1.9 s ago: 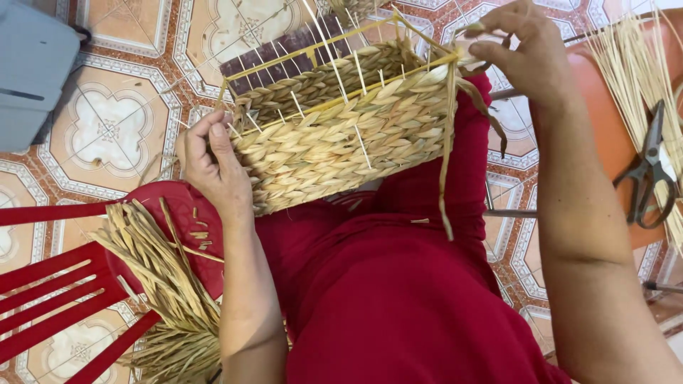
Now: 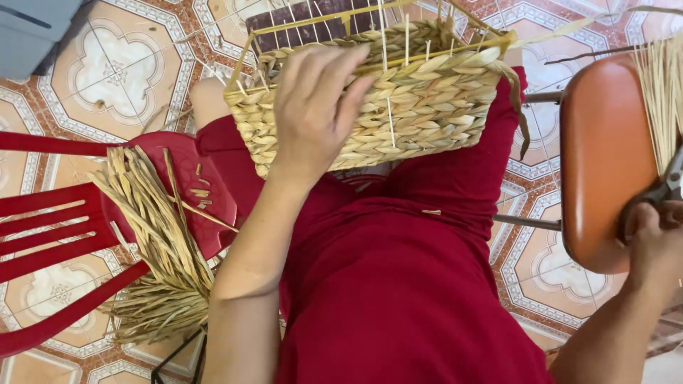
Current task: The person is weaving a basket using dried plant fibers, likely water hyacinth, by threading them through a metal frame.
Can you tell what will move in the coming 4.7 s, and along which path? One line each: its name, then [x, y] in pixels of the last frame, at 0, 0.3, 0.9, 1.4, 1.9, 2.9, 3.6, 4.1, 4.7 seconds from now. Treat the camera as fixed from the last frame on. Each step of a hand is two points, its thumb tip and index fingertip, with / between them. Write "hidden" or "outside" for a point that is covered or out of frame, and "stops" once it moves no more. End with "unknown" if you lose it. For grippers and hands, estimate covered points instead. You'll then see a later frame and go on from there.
woven basket with yellow metal frame: [368, 91] [365, 87] [363, 86] [361, 86] [362, 88] [369, 84] [360, 77] stops
black-handled scissors: [664, 192] [660, 194] [660, 191] [663, 210] [525, 142] [560, 58] [527, 40] [533, 47] [499, 42]
left hand: [374, 78]/[362, 51] [394, 38]/[391, 39] unknown
right hand: [646, 218]/[646, 218] [633, 226]/[643, 220] [643, 224]/[652, 220] [650, 220]/[654, 213] [519, 167]/[554, 131] [559, 111]/[565, 42] [542, 87]/[534, 27] [567, 73]/[541, 38] [516, 87]/[506, 28]

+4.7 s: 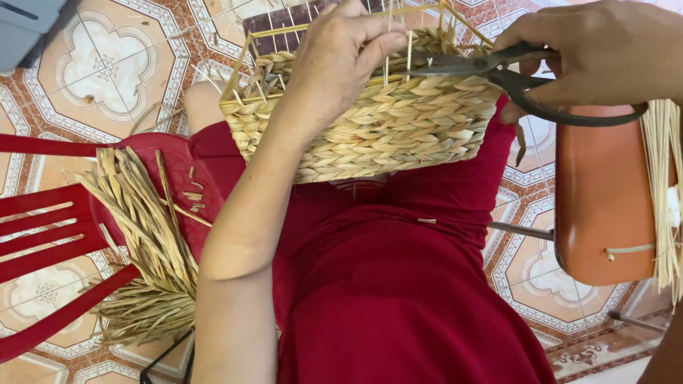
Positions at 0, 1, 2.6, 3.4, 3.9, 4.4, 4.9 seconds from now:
woven basket with yellow metal frame: [361, 94] [357, 98] [353, 104] [337, 104] [339, 101] [336, 101] [333, 101]
black-handled scissors: [496, 66] [487, 75] [643, 116] [399, 81] [409, 61] [349, 80] [353, 57]
left hand: [403, 42]/[399, 28] [412, 45]/[401, 43] [479, 190]/[480, 162] [241, 110]/[237, 102] [228, 116]/[223, 108] [234, 126]/[229, 116] [218, 132]/[210, 122]
right hand: [510, 111]/[503, 51] [508, 109]/[489, 69] [588, 153]/[614, 97] [406, 125]/[406, 74] [418, 107]/[420, 55] [359, 127]/[359, 71] [363, 110]/[366, 44]

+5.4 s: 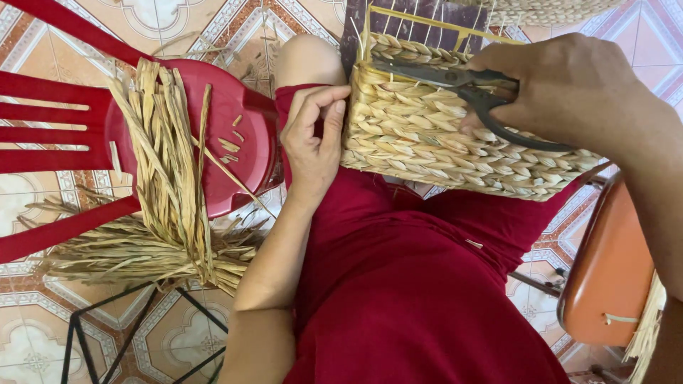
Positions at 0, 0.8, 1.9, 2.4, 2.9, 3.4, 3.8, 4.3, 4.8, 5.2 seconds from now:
woven basket with yellow metal frame: [464, 110] [464, 109] [476, 110] [483, 115] [488, 117] [492, 121] [476, 120] [479, 121] [481, 118] [471, 109]
black-handled scissors: [464, 81] [428, 52] [574, 42] [514, 140] [454, 163] [485, 196] [574, 195] [593, 182] outside [638, 300]
left hand: [340, 101]/[342, 91] [367, 14]/[362, 19] [342, 100]/[366, 71] [375, 77]/[377, 36] [408, 96]/[395, 86] [422, 111]/[429, 47] [547, 125]/[550, 90] [537, 124]/[506, 120] [578, 92]/[580, 60] [574, 121]/[594, 101]
right hand: [479, 109]/[486, 65] [429, 100]/[435, 45] [542, 40]/[550, 17] [484, 150]/[520, 126] [450, 163]/[446, 138] [463, 194]/[473, 172] [538, 180]/[566, 165] [531, 182]/[571, 152] [659, 234]/outside [621, 308]/[627, 307]

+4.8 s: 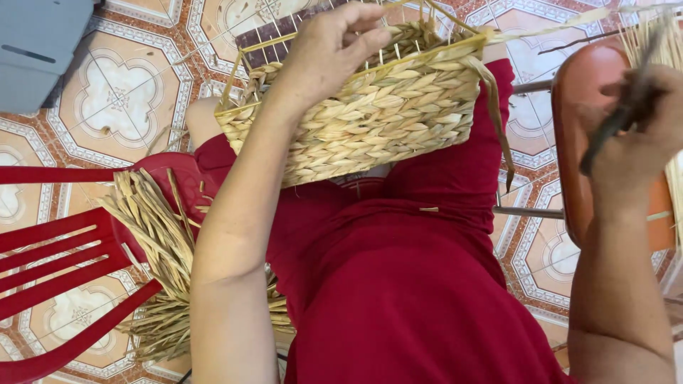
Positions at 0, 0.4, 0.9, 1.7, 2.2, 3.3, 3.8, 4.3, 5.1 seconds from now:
woven basket with yellow metal frame: [352, 96] [348, 91] [329, 97] [329, 96] [342, 95] [403, 71] [325, 119] [293, 150] [283, 151]
black-handled scissors: [632, 98] [669, 177] [656, 177] [624, 177] stops
left hand: [387, 39]/[382, 9] [420, 58]/[430, 30] [332, 85]/[332, 69] [299, 65]/[285, 40] [446, 31]/[463, 2] [264, 33]/outside [231, 172]/[212, 147] [246, 188]/[236, 185] [238, 181]/[227, 179]
right hand: [575, 113]/[626, 82] [654, 194]/[663, 189] [567, 129]/[571, 114] [472, 101]/[473, 88] [471, 71]/[484, 63] [549, 60]/outside [417, 158]/[430, 99] [385, 161]/[380, 149] [296, 158]/[291, 144]

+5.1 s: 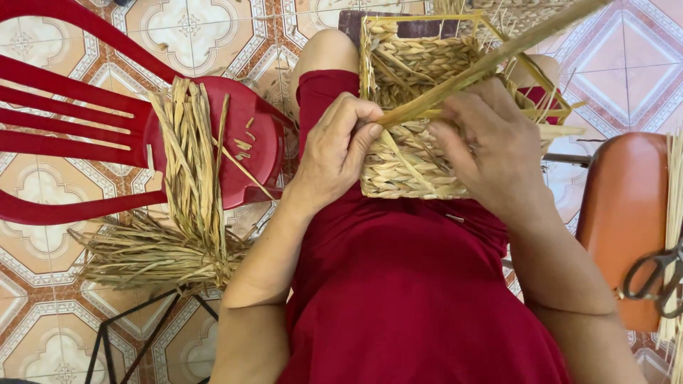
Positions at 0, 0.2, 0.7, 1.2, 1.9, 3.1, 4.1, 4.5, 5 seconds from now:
left hand: [378, 123]/[373, 115] [383, 120]/[378, 110] [391, 123]/[400, 104] [381, 115]/[400, 99] [422, 145]/[421, 115] [410, 136]/[408, 129] [417, 150]/[407, 136] [419, 146]/[407, 132] [407, 132]/[401, 122]
right hand: [434, 127]/[437, 114] [401, 147]/[400, 136] [451, 132]/[465, 127] [410, 181]/[424, 159] [496, 144]/[494, 123] [467, 140]/[450, 134] [474, 52]/[456, 50] [417, 117]/[409, 119] [444, 101]/[442, 96]

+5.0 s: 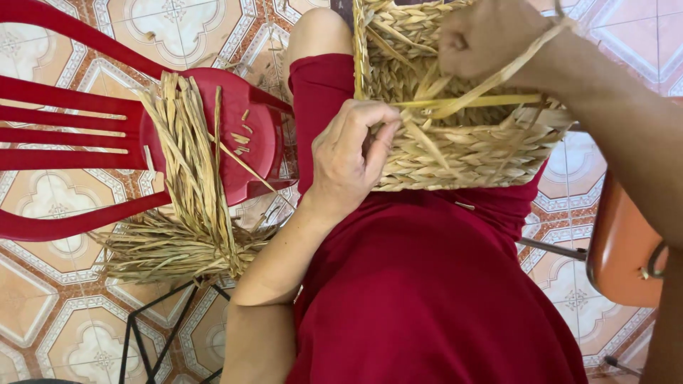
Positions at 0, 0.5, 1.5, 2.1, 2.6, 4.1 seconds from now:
left hand: [396, 122]/[387, 112] [394, 121]/[389, 113] [410, 117]/[419, 96] [407, 110]/[428, 103] [412, 127]/[389, 110] [398, 118]/[390, 102]
right hand: [438, 80]/[436, 74] [479, 35]/[475, 41] [474, 99]/[460, 101] [485, 122]/[496, 121] [513, 171]/[498, 124] [561, 177]/[560, 160]

